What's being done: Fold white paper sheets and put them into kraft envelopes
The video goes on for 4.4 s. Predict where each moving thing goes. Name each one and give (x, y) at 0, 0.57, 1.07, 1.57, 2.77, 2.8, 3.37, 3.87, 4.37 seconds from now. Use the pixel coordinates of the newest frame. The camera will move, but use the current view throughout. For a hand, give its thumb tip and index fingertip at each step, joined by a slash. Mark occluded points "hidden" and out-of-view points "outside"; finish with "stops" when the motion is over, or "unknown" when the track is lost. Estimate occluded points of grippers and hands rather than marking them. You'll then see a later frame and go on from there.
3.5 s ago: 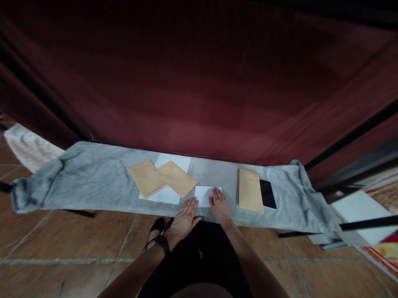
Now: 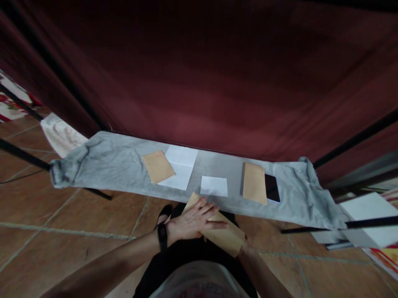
kraft envelope: (213, 224) (200, 213) (172, 205) (169, 203) (191, 199) (191, 199) (194, 199) (196, 197) (207, 182)
left hand: (204, 234)/(226, 226) (196, 223)/(212, 208) (174, 210)/(177, 191) (173, 209)/(173, 190) (194, 208)/(195, 186) (194, 208)/(196, 186) (196, 208)/(199, 187) (196, 206)/(201, 186) (198, 196)/(197, 194)

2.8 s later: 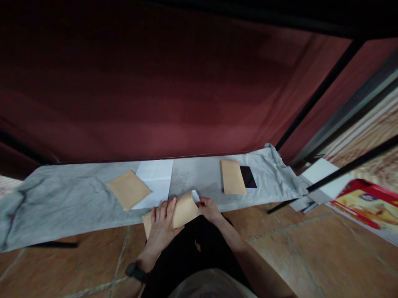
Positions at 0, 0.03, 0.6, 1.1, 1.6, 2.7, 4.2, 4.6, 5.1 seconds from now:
kraft envelope: (172, 214) (172, 214) (176, 213) (179, 210) (187, 190) (191, 184) stops
left hand: (178, 222)/(174, 199) (178, 222)/(174, 199) (180, 221)/(178, 199) (180, 219)/(180, 197) (179, 209)/(179, 207) (184, 193)/(183, 188) (201, 192)/(203, 183) (201, 199)/(204, 189) (200, 210)/(205, 199)
right hand: (197, 205)/(196, 208) (197, 205)/(195, 208) (197, 204)/(196, 205) (198, 202)/(197, 204) (203, 195)/(203, 193) (204, 197)/(198, 192) (206, 195)/(201, 195) stops

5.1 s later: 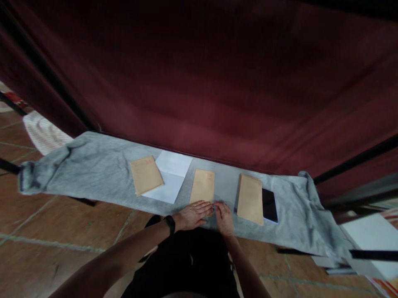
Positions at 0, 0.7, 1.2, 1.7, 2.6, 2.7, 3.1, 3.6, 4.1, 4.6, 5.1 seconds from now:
left hand: (206, 223)/(214, 212) (198, 213)/(205, 210) (198, 214)/(203, 210) (199, 213)/(203, 210) (199, 214)/(203, 210) (199, 214)/(203, 209) (200, 213)/(202, 210) (197, 210)/(203, 206) (197, 219)/(203, 210) (200, 226)/(204, 209) (197, 225)/(199, 207)
right hand: (218, 209)/(213, 206) (209, 186)/(209, 177) (204, 190)/(205, 179) (202, 201)/(201, 190) (204, 189)/(203, 179) (203, 192)/(202, 182) (201, 203)/(199, 193) (206, 209)/(201, 203) (207, 209)/(203, 203) (202, 219)/(204, 206) (207, 221)/(209, 207)

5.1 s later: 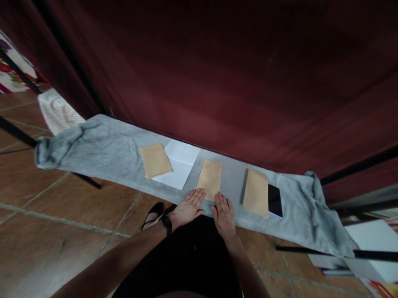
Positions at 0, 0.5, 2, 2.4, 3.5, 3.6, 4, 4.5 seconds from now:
kraft envelope: (210, 180) (210, 180) (210, 180) (210, 180) (210, 179) (210, 179) (224, 177) (215, 178)
left hand: (203, 212)/(206, 195) (201, 209)/(206, 194) (215, 177)/(216, 168) (217, 182)/(222, 177) unknown
right hand: (214, 208)/(216, 195) (202, 206)/(205, 194) (206, 207)/(210, 194) (205, 207)/(210, 194) (204, 205)/(209, 194) (204, 204)/(208, 194) (223, 188)/(216, 192) (216, 196)/(211, 200)

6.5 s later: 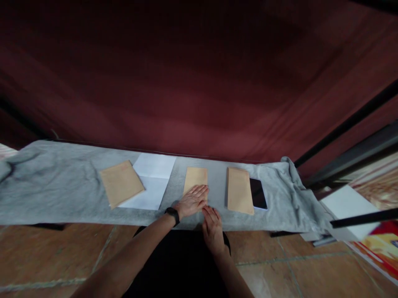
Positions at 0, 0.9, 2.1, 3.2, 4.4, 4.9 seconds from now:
left hand: (206, 202)/(209, 192) (196, 232)/(205, 216) (196, 228)/(201, 213) (195, 223)/(201, 212) (200, 213)/(204, 200) (208, 193)/(208, 181)
right hand: (208, 222)/(201, 210) (203, 218)/(201, 206) (199, 193)/(202, 182) (204, 222)/(203, 209) (204, 220)/(201, 208) (204, 219)/(201, 207)

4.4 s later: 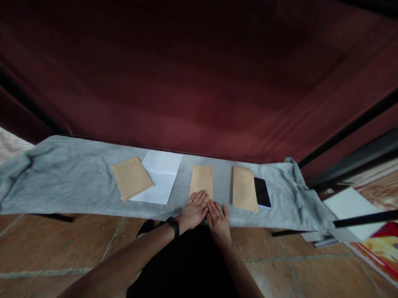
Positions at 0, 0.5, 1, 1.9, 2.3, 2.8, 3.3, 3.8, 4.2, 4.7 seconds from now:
left hand: (206, 208)/(210, 196) (213, 190)/(214, 178) (209, 187)/(207, 176) (202, 222)/(208, 204) (199, 222)/(205, 206) (193, 219)/(197, 202) (192, 222)/(196, 206) stops
right hand: (210, 214)/(207, 204) (210, 214)/(207, 203) (210, 214)/(207, 203) (209, 215)/(207, 204) (210, 217)/(208, 205) (211, 217)/(211, 206) (192, 207)/(194, 195) (201, 200)/(204, 189) (201, 189)/(206, 180) (200, 183)/(206, 174)

